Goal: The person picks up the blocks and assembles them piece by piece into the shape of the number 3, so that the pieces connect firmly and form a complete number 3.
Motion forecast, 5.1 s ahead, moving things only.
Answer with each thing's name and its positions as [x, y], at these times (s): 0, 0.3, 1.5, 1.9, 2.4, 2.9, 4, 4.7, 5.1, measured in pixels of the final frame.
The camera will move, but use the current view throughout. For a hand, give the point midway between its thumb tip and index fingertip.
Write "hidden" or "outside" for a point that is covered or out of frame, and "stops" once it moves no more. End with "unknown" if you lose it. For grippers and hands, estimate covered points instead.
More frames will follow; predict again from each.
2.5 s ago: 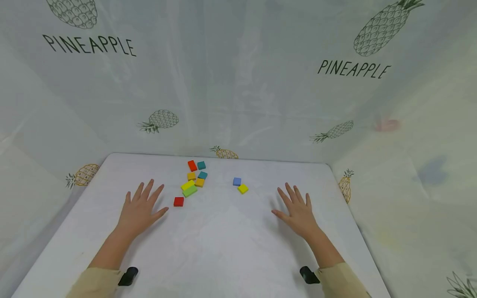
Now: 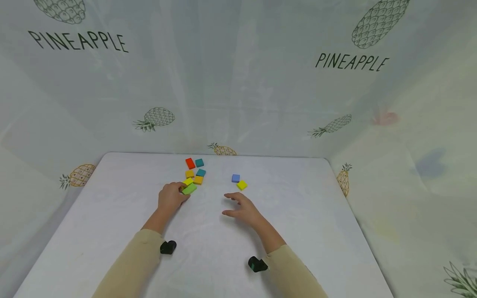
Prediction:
light green rectangular block: [189, 190] [196, 186] [229, 205] [231, 208] stops
yellow square block: [242, 185] [242, 185] [242, 185] [242, 185] [242, 185] [242, 185] [242, 185] [242, 194] [242, 203]
left hand: [186, 193] [193, 190] [227, 209] [229, 212] [229, 212] [229, 212] [221, 208] stops
right hand: [223, 205] [227, 202] [240, 207] [239, 210] [244, 199] [245, 190] [243, 187] [244, 196] [245, 204]

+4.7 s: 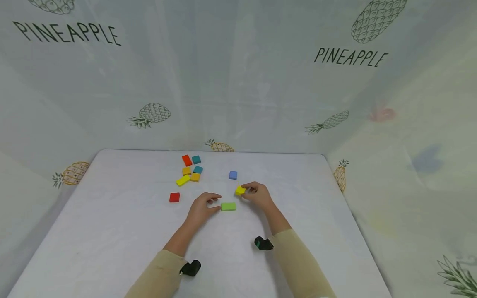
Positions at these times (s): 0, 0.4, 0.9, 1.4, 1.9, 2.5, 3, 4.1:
yellow square block: [240, 191] [240, 200] [239, 205] stops
right hand: [242, 193] [243, 201] [243, 208] [243, 208] [243, 209] [243, 208] [242, 208] [237, 181]

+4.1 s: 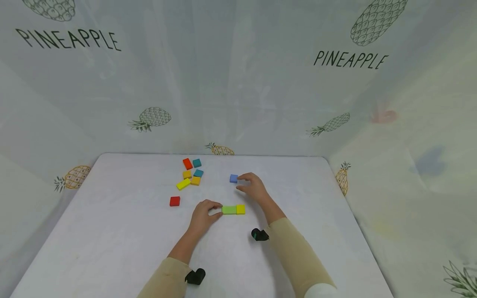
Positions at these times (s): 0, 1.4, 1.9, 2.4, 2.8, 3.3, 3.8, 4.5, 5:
blue square block: [234, 179] [234, 179] [237, 181] [242, 188] [243, 194] [245, 198] stops
right hand: [237, 184] [234, 180] [237, 182] [241, 189] [243, 194] [245, 200] stops

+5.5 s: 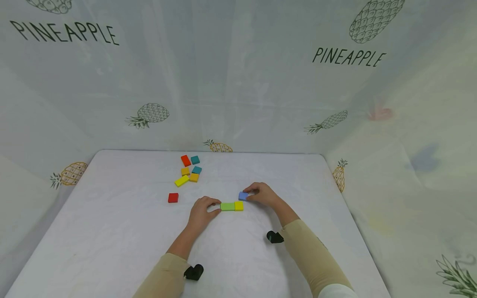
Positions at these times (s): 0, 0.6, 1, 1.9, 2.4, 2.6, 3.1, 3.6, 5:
red square block: [173, 198] [173, 198] [173, 198] [173, 198] [173, 198] [173, 198] [173, 198] [172, 197] [198, 195]
right hand: [245, 197] [246, 199] [246, 199] [213, 190] [190, 198] [182, 201] [171, 203] [171, 202] [197, 198]

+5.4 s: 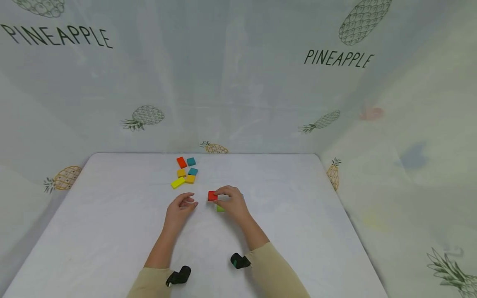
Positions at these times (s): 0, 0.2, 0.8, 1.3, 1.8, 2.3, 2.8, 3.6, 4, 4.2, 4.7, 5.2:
red square block: [212, 196] [222, 197] [239, 204] [244, 211] [244, 216] [241, 218] [241, 217] stops
left hand: [194, 200] [203, 201] [218, 206] [219, 210] stops
right hand: [213, 200] [223, 202] [240, 209] [246, 216] [246, 221] [244, 223] [244, 222] [243, 220] stops

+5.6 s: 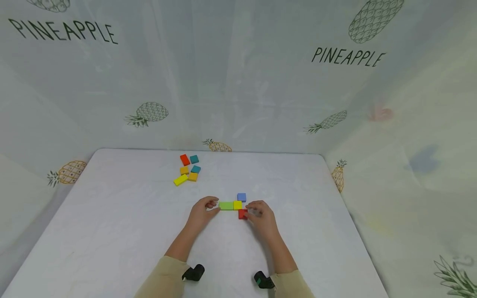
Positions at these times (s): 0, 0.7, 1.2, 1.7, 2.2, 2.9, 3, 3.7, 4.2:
orange square block: [193, 176] [193, 176] [193, 176] [193, 176] [192, 177] [193, 176] [194, 176] [207, 181] [222, 189]
left hand: [219, 207] [190, 194] [173, 194] [167, 198] [166, 200] [171, 199] [173, 199] [196, 199] [211, 202]
right hand: [246, 212] [217, 190] [197, 184] [190, 182] [191, 180] [193, 179] [194, 179] [208, 183] [223, 193]

